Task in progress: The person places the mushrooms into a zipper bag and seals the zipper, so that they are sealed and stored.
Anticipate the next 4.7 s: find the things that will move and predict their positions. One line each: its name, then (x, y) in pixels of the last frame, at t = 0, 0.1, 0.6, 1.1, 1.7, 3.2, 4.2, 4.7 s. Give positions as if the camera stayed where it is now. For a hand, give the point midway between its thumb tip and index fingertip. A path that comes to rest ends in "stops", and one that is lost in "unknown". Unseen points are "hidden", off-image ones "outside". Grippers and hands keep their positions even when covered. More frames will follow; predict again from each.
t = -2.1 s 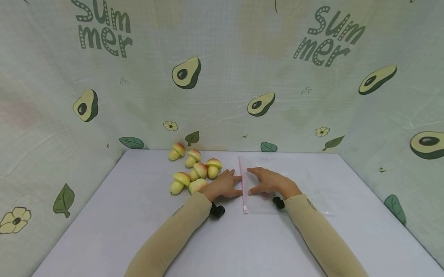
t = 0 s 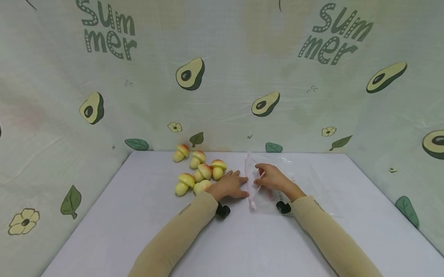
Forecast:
right hand: (257, 176) (258, 176) (266, 177) (268, 177) (262, 173) stops

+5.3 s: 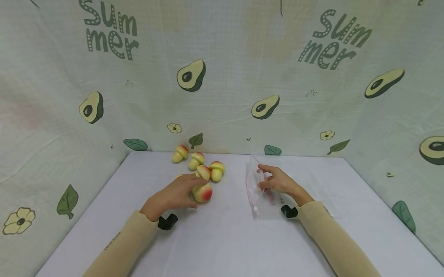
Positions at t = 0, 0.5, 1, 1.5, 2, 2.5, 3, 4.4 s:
yellow toy mushroom with red-tipped cap: (203, 192) (203, 193) (207, 195) (212, 197) (215, 199) (215, 197) (217, 198) (243, 183)
left hand: (202, 197) (203, 194) (207, 196) (214, 199) (216, 200) (216, 199) (218, 200) (245, 183)

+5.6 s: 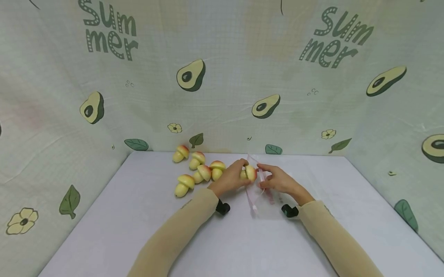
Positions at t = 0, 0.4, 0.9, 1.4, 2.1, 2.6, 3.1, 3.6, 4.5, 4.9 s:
left hand: (251, 174) (252, 174) (251, 172) (246, 175) (249, 174) (250, 176) (250, 175) (253, 175) (249, 178) (244, 187)

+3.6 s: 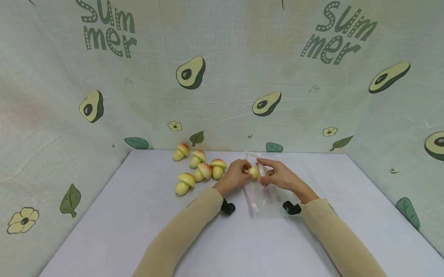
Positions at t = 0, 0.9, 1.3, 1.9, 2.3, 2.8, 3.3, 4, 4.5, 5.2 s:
left hand: (253, 174) (250, 177) (244, 186) (226, 190) (207, 183) (192, 180) (187, 182) stops

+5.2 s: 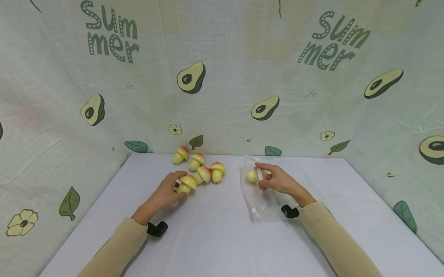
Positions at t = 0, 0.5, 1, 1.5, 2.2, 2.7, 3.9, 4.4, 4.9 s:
yellow toy mushroom with red-tipped cap: (187, 185) (191, 184) (194, 185) (197, 186) (213, 189) (226, 185) (238, 177) (243, 178) (246, 178)
left hand: (186, 186) (189, 186) (193, 187) (195, 188) (212, 189) (226, 185) (238, 176) (243, 177) (246, 177)

